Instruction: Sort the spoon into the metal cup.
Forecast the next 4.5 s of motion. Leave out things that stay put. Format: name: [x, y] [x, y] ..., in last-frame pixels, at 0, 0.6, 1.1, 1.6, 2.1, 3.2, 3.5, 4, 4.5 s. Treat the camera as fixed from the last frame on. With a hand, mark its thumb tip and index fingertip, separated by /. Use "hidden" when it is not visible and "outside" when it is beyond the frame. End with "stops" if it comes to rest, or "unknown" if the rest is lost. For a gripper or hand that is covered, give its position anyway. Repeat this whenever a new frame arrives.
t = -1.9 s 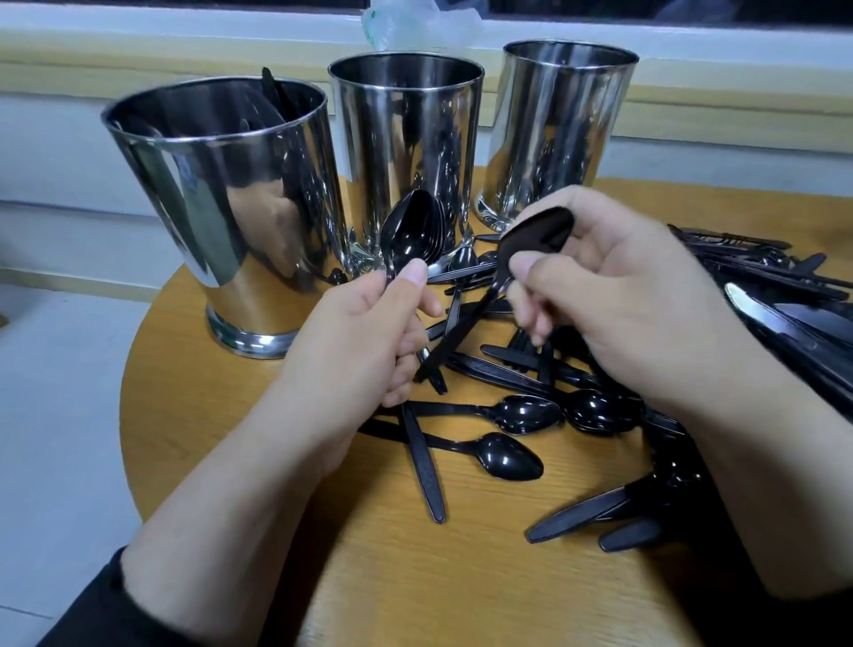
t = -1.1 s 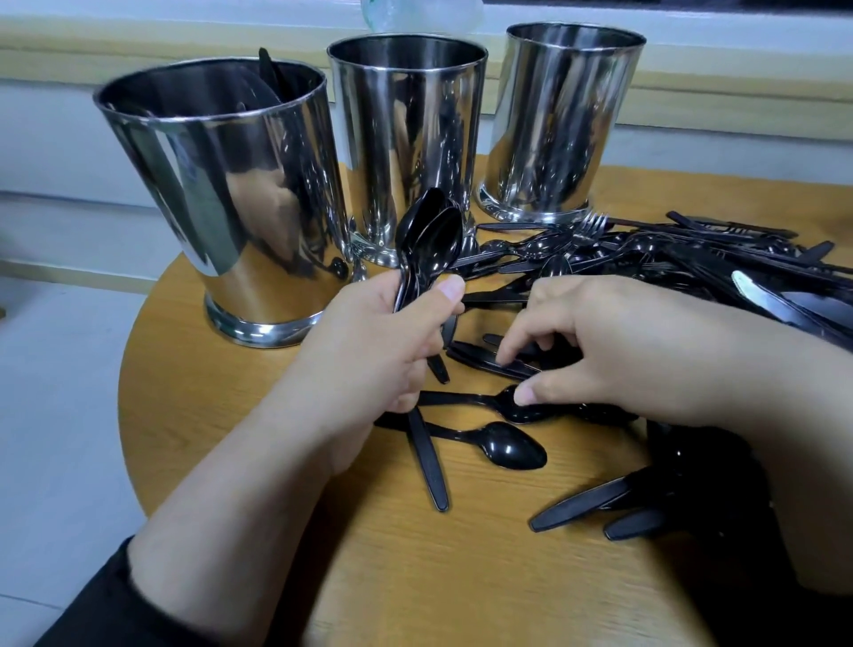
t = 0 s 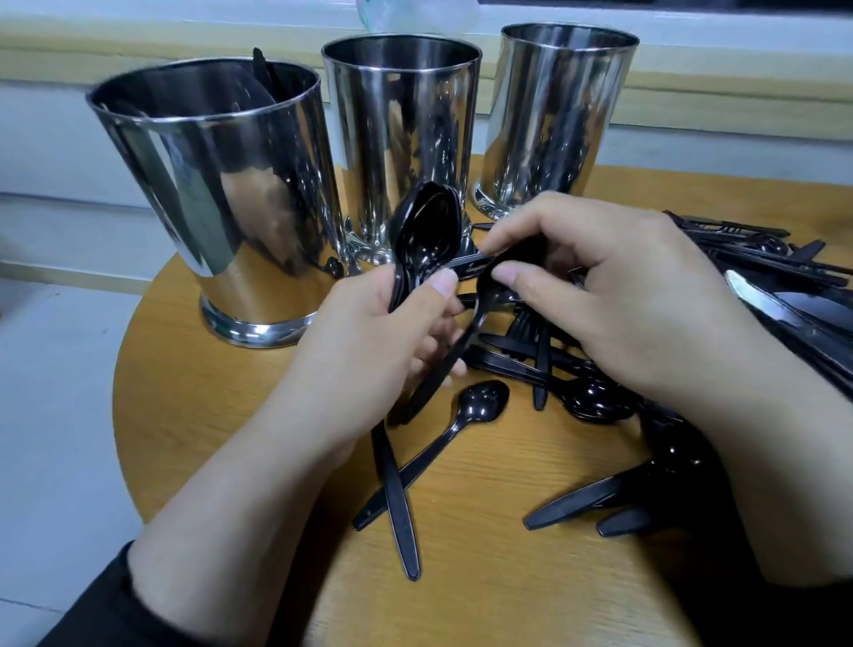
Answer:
bunch of black plastic spoons: [416, 271] [390, 270] [393, 271] [434, 280] [414, 278] [407, 273] [448, 301] [420, 286] [439, 301]
black plastic spoon: [437, 447] [437, 447] [453, 413] [475, 322] hidden hidden hidden hidden hidden
black plastic spoon: [544, 383] [544, 383] [544, 383] [544, 383] [544, 383] [506, 364] [514, 338] [492, 290] [481, 288]
left hand: [445, 270]/[455, 314] [427, 260]/[423, 304] [430, 262]/[426, 303] [460, 270]/[467, 340] [476, 280]/[450, 326] [439, 283]/[446, 321] [474, 312]/[460, 358] [455, 289]/[442, 352] [478, 292]/[502, 326]
right hand: [502, 272]/[484, 259] [470, 418]/[439, 388] [477, 360]/[452, 368] [513, 262]/[489, 232] [518, 267]/[528, 261] [494, 364]/[517, 364] [490, 346]/[496, 343] [544, 236]/[535, 231] [517, 248]/[495, 212]

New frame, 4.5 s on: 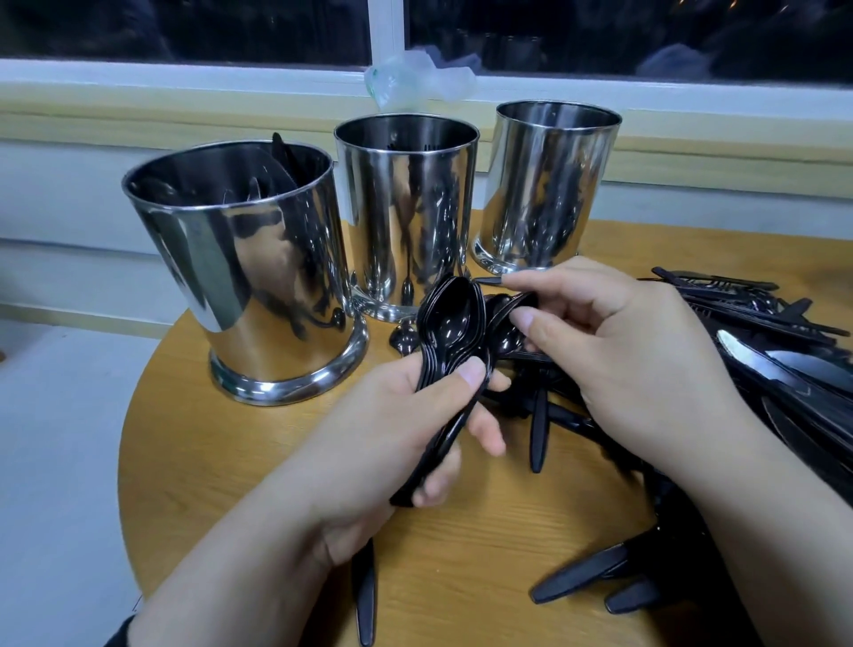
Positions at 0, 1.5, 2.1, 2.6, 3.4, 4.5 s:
bunch of black plastic spoons: [443, 367] [471, 387] [491, 338] [582, 251] [587, 68] hidden
left hand: [480, 359]/[504, 390] [516, 425]/[519, 441] [509, 381]/[467, 409] [568, 283]/[548, 273] [516, 180]/[531, 181] [588, 262]/[610, 265]
right hand: [516, 315]/[494, 283] [493, 329]/[465, 308] [537, 285]/[516, 259] [621, 193]/[618, 172] [598, 14]/[584, 11] [643, 224]/[628, 252]

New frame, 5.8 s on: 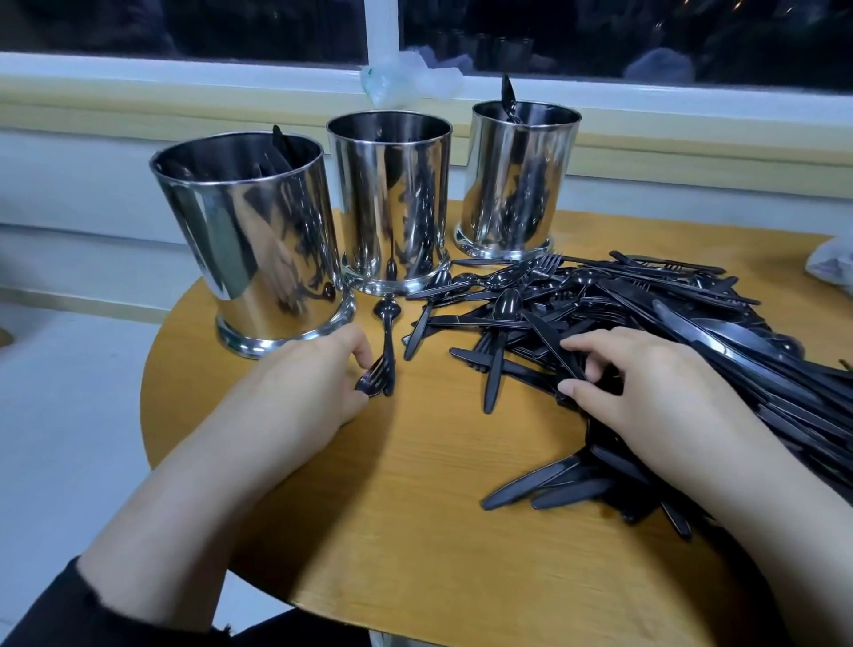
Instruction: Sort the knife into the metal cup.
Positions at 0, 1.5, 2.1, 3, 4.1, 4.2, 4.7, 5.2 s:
black plastic fork: [367, 387] [632, 305] [613, 307] [569, 284] [573, 283] [580, 281] [570, 289] [614, 293]
black plastic knife: [560, 350] [609, 302] [585, 313] [544, 291] hidden hidden hidden hidden
bunch of black plastic knives: hidden hidden hidden [698, 297] [587, 312] [588, 311] [558, 315] [591, 322]
left hand: [366, 386]/[365, 362] [599, 313]/[632, 340] [587, 323]/[616, 327] [548, 300]/[575, 309] [584, 300]/[627, 311] [584, 300]/[640, 314] [562, 299]/[584, 317] [615, 306]/[611, 337]
right hand: [561, 379]/[554, 339] [658, 308]/[651, 327] [699, 358]/[692, 325] [715, 313]/[708, 334] [598, 348]/[576, 356] [595, 351]/[580, 360] [737, 349]/[723, 337] [725, 357]/[717, 353]

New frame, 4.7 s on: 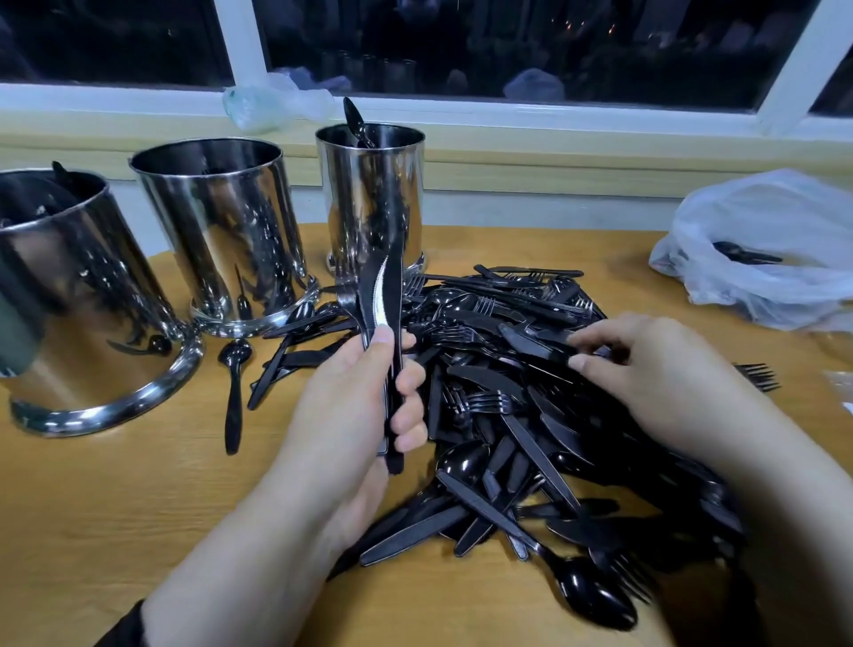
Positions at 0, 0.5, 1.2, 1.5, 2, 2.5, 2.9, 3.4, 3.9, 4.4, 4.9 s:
black plastic fork: [363, 327] [386, 330] [376, 327] [374, 327] [378, 327] [363, 324] [352, 324] [363, 331] [380, 340] [382, 347] [413, 341]
bunch of black plastic knives: [388, 347] [411, 353] [404, 347] [397, 347] [400, 347] [397, 342] [386, 344] [389, 351] [403, 362] [402, 360] [437, 361]
pair of black plastic knives: hidden hidden [484, 340] [450, 373] [440, 380] hidden hidden hidden hidden hidden hidden
black plastic fork: hidden hidden hidden hidden hidden hidden [516, 408] [516, 408] [516, 408] [506, 352] [446, 365]
left hand: [390, 329]/[414, 346] [427, 335]/[437, 365] [411, 336]/[438, 345] [405, 331]/[423, 359] [421, 334]/[415, 380] [396, 325]/[429, 343] [384, 319]/[411, 353] [390, 327]/[412, 348] [404, 343]/[429, 350] [404, 339]/[434, 352] [429, 340]/[456, 396]
right hand: [569, 356]/[560, 344] [565, 363]/[560, 359] [476, 346]/[467, 348] [448, 360]/[427, 369] [441, 373]/[432, 388] [511, 317]/[519, 357] [520, 342]/[509, 333] [487, 362]/[498, 363] [485, 414]/[481, 392] [496, 338]/[484, 348] [471, 303]/[468, 314]

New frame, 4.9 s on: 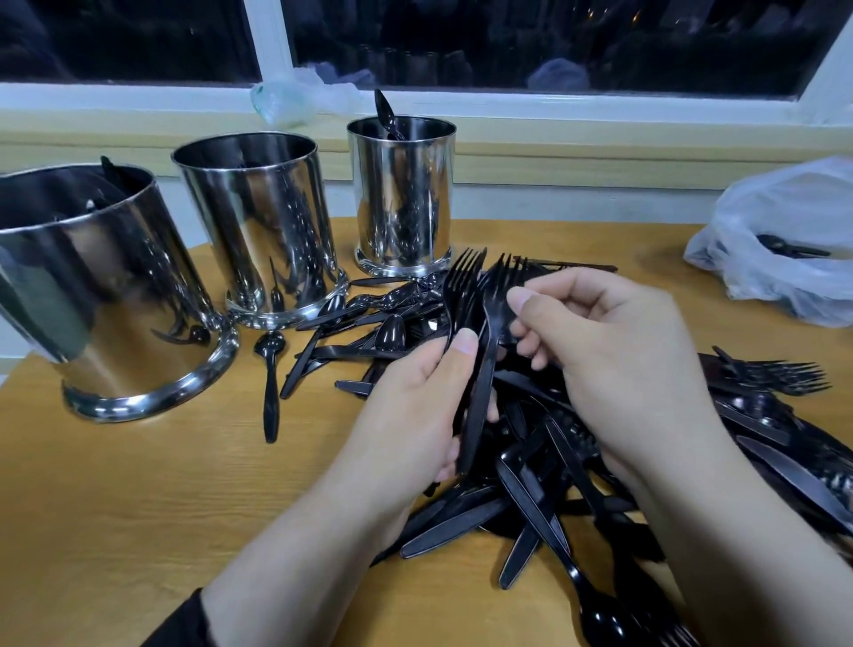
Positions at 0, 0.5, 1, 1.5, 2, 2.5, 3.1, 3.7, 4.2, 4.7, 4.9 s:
black plastic fork: [453, 334] [466, 341] [474, 341] [459, 335] [451, 328] [430, 323] [142, 295] outside [7, 296] [183, 239] [222, 182]
bunch of black plastic knives: [477, 354] [488, 346] [486, 348] [478, 353] [476, 359] [464, 353] [250, 139] [49, 144] hidden hidden hidden
black plastic fork: [488, 358] [451, 372] [455, 361] [446, 348] [431, 334] [411, 327] [128, 282] outside outside [155, 235] [203, 177]
left hand: [469, 333]/[496, 389] [493, 358]/[522, 373] [491, 353]/[532, 374] [487, 342]/[512, 396] [465, 327]/[486, 383] [446, 324]/[477, 379] [183, 275]/[206, 331] outside [84, 291]/outside [156, 251]/[217, 288] [170, 243]/[227, 273]
right hand: [513, 296]/[510, 307] [508, 277]/[528, 269] [482, 299]/[495, 332] [484, 298]/[502, 338] [498, 299]/[498, 326] [489, 292]/[478, 320] [279, 24]/[266, 65] [2, 74]/[74, 118] outside [186, 166]/[205, 190] [219, 89]/[237, 114]

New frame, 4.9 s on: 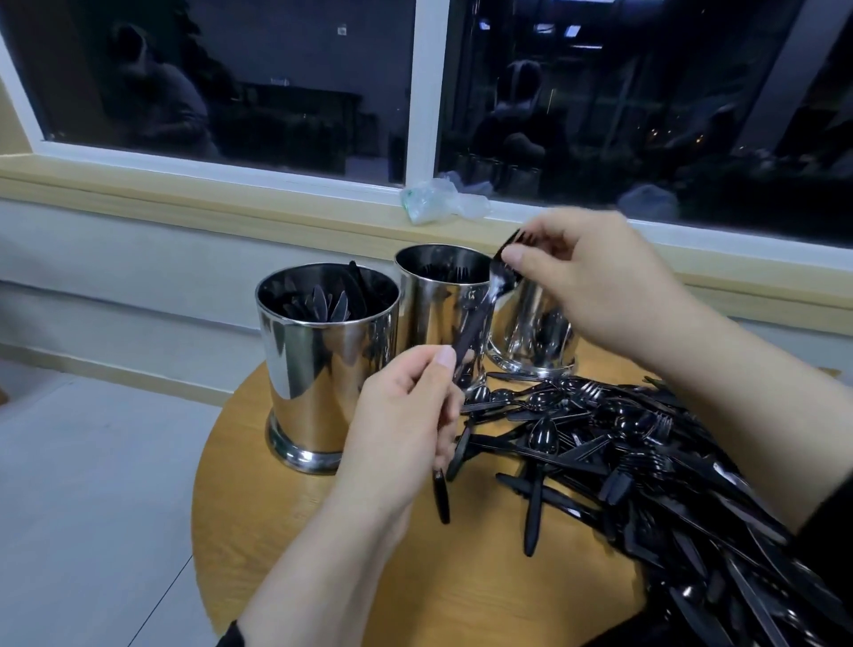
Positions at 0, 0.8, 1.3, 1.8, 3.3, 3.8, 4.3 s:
black plastic knife: hidden hidden hidden [749, 539] [838, 497] [776, 482] [687, 411]
black plastic knife: hidden hidden hidden hidden [839, 477] [787, 496] [697, 412]
left hand: [446, 354]/[469, 378] [469, 347]/[487, 339] [606, 440]/[624, 446] [726, 525]/[699, 532] [842, 512]/[812, 541] [765, 462]/[791, 496] [697, 413]/[719, 418]
right hand: [504, 248]/[510, 266] [500, 217]/[501, 219] [716, 445]/[705, 448] [797, 552]/[794, 531] [852, 447]/outside [805, 464]/[790, 474] [815, 480]/[814, 503]

